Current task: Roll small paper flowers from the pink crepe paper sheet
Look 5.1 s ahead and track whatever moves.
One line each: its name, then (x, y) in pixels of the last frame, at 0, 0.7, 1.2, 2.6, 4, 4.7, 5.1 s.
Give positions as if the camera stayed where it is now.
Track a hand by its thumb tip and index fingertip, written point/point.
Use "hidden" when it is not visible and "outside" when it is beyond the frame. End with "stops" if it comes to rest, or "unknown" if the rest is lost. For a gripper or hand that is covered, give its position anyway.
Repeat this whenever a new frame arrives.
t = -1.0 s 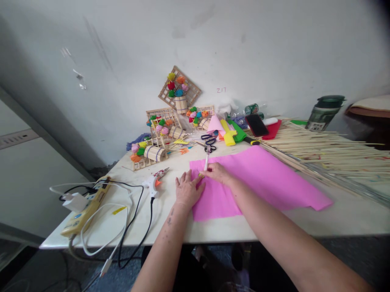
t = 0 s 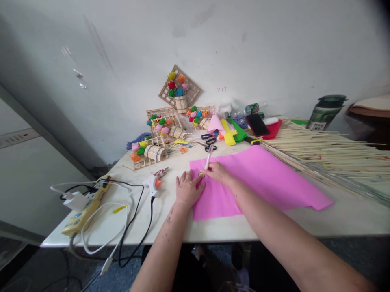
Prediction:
white pen: (208, 159) (206, 161) (208, 159) (206, 162) (208, 161) (210, 181) (216, 175)

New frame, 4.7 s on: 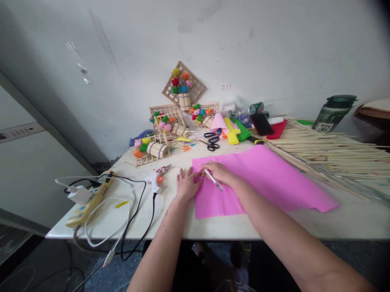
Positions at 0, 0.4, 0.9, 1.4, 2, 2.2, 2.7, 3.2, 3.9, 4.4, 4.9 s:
white pen: (213, 179) (218, 174) (224, 171) stops
small yellow round template: (203, 174) (206, 166) (211, 169) (211, 172) stops
left hand: (203, 180)/(200, 172) (202, 180)/(198, 169) (202, 180)/(198, 170) (202, 179)/(198, 169) (204, 174)/(205, 169) (205, 176)/(205, 168) (211, 177)/(212, 173) (214, 179)/(212, 172) (212, 180)/(212, 172) (209, 178)/(204, 166) (209, 178)/(211, 173)
right hand: (206, 174)/(200, 173) (208, 167)/(204, 165) (213, 170)/(208, 167) (212, 171)/(207, 171) (212, 168)/(206, 168) (212, 167)/(208, 166) (213, 168)/(210, 167) (214, 164)/(210, 166) (213, 169)/(210, 167) (212, 173)/(209, 168) (212, 169)/(210, 166)

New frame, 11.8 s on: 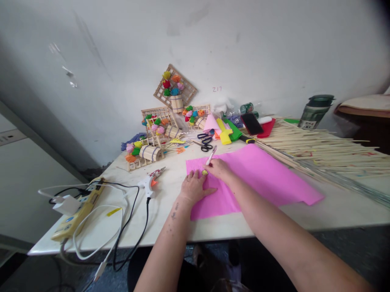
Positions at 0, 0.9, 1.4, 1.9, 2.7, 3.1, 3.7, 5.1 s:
left hand: (216, 190)/(205, 173) (216, 190)/(205, 173) (216, 190)/(206, 172) (216, 190)/(206, 172) (210, 182)/(207, 174) (208, 182)/(205, 175) stops

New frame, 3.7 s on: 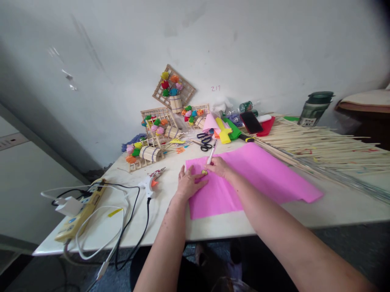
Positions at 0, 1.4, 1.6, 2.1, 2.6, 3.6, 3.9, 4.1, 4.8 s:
white pen: (211, 154) (209, 157) (209, 157) (209, 158) (208, 159) (208, 159) (212, 155) (217, 160) (210, 167)
right hand: (205, 166)/(206, 169) (204, 170)/(205, 171) (204, 170)/(205, 170) (203, 171)/(205, 171) (203, 172)/(205, 172) (201, 172)/(203, 171) (203, 168)/(204, 169) (207, 161)/(203, 159) (202, 166)/(200, 166)

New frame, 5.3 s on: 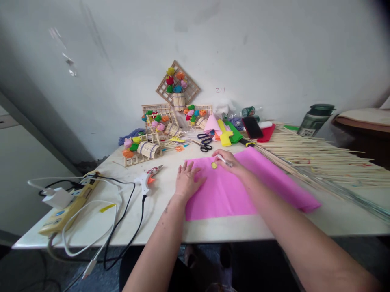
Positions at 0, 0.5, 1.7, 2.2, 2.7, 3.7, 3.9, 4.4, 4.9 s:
white pen: (224, 161) (218, 168) (223, 172) (222, 172) (223, 172) (220, 162) (220, 157) (220, 156) (217, 155)
left hand: (206, 179)/(202, 169) (214, 187)/(211, 176) stops
right hand: (216, 162)/(213, 157) (213, 168)/(208, 164) (213, 174)/(208, 166) (213, 173)/(209, 166) (216, 171)/(209, 166) (209, 168)/(208, 167) stops

